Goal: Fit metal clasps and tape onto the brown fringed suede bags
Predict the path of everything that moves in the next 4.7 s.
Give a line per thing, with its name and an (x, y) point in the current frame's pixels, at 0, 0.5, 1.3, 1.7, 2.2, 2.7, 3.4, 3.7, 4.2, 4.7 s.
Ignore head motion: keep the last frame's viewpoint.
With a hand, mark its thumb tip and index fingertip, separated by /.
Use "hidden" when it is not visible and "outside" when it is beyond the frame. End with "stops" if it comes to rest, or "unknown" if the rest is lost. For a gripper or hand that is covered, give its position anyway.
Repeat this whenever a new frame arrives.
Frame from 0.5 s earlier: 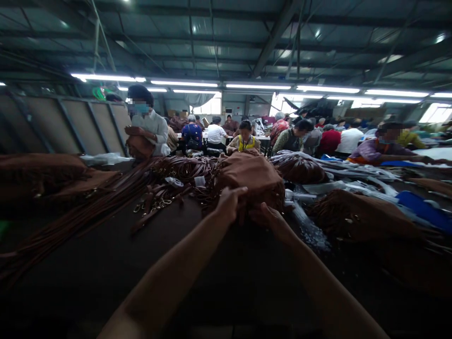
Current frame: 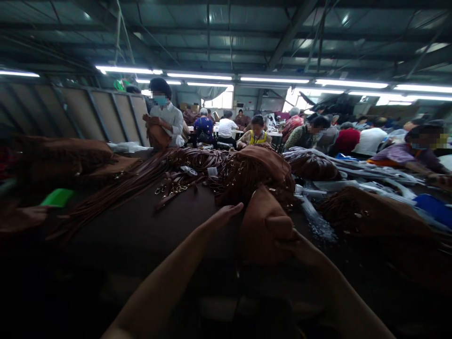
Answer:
brown fringed suede bag: (263, 226) (257, 221) (256, 232) (251, 228) (245, 226) stops
left hand: (242, 202)/(242, 212) (221, 212)/(229, 212) (222, 250)/(230, 240) (216, 238)/(222, 238) (210, 238)/(213, 238) (236, 245)/(236, 235) (241, 240)/(242, 238) (241, 242)/(245, 237) stops
right hand: (275, 243)/(269, 227) (284, 218)/(283, 209) (230, 255)/(230, 255) (259, 250)/(259, 252) (278, 254)/(277, 253) (280, 255)/(278, 254) (281, 253)/(280, 253) (280, 254)/(280, 253) (280, 255)/(280, 254) (280, 256)/(281, 258)

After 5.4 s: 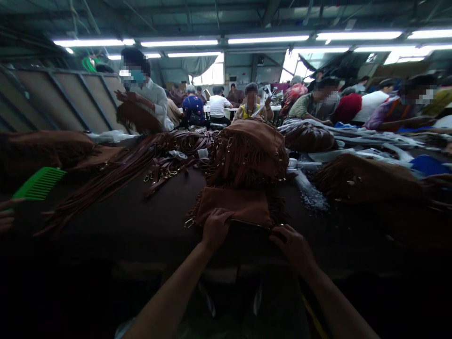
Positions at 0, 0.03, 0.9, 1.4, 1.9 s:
brown fringed suede bag: (234, 206) (236, 206) (230, 207) (225, 206) (217, 171)
left hand: (231, 218)/(235, 213) (231, 218)/(235, 213) (229, 220)/(234, 216) (217, 231)/(220, 235) (231, 197)/(232, 185)
right hand: (272, 235)/(270, 231) (272, 235)/(271, 231) (265, 238)/(271, 236) (233, 228)/(226, 217) (244, 211)/(243, 191)

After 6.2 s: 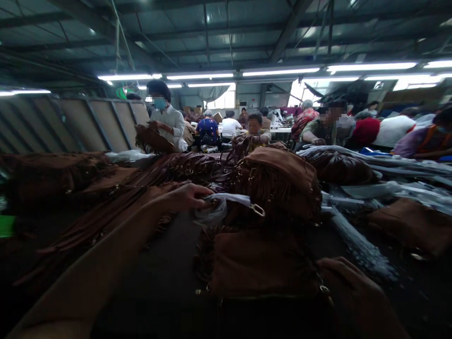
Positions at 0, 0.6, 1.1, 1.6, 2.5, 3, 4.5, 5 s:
brown fringed suede bag: (260, 264) (263, 271) (258, 264) (256, 265) (253, 261) (254, 257) (252, 254) (250, 254)
coiled white-wrapped strap with metal clasps: (214, 209) (228, 259) (223, 255) stops
left hand: (207, 205)/(215, 199) (245, 265)/(258, 258) (269, 271)/(274, 265) (294, 305)/(296, 282) (275, 270)/(286, 269) (281, 272)/(291, 271) (286, 265)/(288, 264) (286, 268)/(289, 266)
right hand: (320, 273)/(316, 268) (294, 300)/(289, 297) (297, 283)/(292, 283) (325, 283)/(321, 282) (307, 309)/(303, 313) (309, 308)/(301, 309) (297, 270)/(294, 274) (294, 272)/(293, 279)

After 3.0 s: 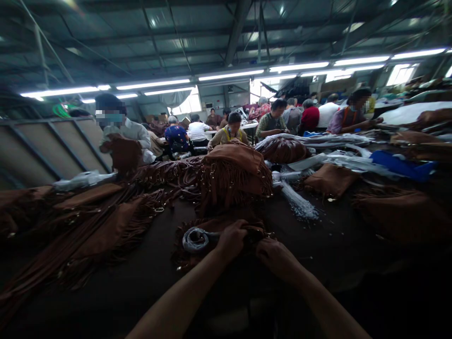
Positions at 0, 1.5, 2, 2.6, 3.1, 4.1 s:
left hand: (243, 237)/(251, 235) (245, 231)/(248, 230) (246, 233)/(248, 231) (246, 230)/(247, 230) (224, 218)/(222, 221) (237, 230)/(240, 230)
right hand: (261, 253)/(257, 256) (252, 231)/(252, 235) (250, 233)/(252, 238) (246, 231)/(247, 229) (242, 228)/(241, 228) (240, 229)/(238, 231)

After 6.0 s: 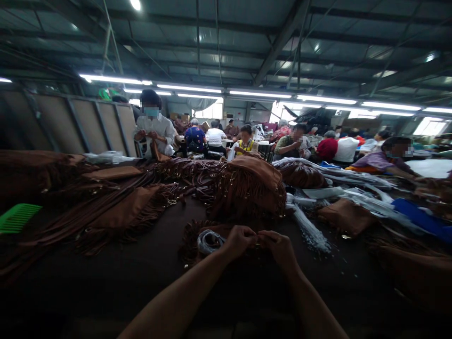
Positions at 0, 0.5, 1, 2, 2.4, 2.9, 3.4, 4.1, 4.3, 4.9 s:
left hand: (260, 238)/(259, 240) (260, 237)/(258, 241) (260, 239)/(258, 241) (258, 242)/(256, 243) (259, 242)/(256, 244) (259, 243)/(256, 246) (254, 248)/(255, 247) (253, 248)/(250, 239) (252, 249)/(249, 240) (215, 247)/(217, 237)
right hand: (260, 236)/(257, 234) (258, 239)/(253, 237) (258, 239)/(255, 237) (257, 241)/(253, 240) (257, 242)/(253, 240) (258, 245)/(250, 242) (258, 245)/(251, 244) (257, 244)/(251, 244) (257, 246)/(250, 246) (250, 250)/(248, 237)

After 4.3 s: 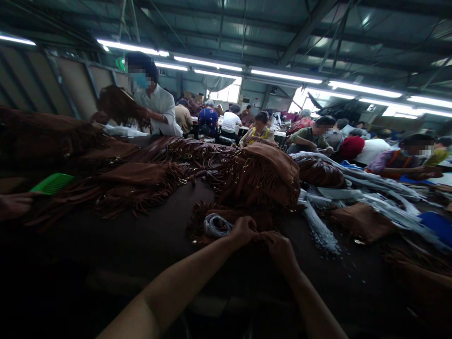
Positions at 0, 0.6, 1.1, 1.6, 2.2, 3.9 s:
coiled white-wrapped strap with metal clasps: (218, 225) (214, 230) (262, 232) (259, 264) (235, 278) hidden
left hand: (258, 238)/(256, 228) (222, 230)/(224, 221) (267, 240)/(263, 223) (231, 242)/(237, 237) (237, 228)/(239, 223) (216, 256)/(215, 233)
right hand: (264, 236)/(257, 235) (257, 239)/(256, 226) (259, 244)/(265, 223) (264, 247)/(256, 242) (246, 254)/(243, 236) (250, 240)/(246, 239)

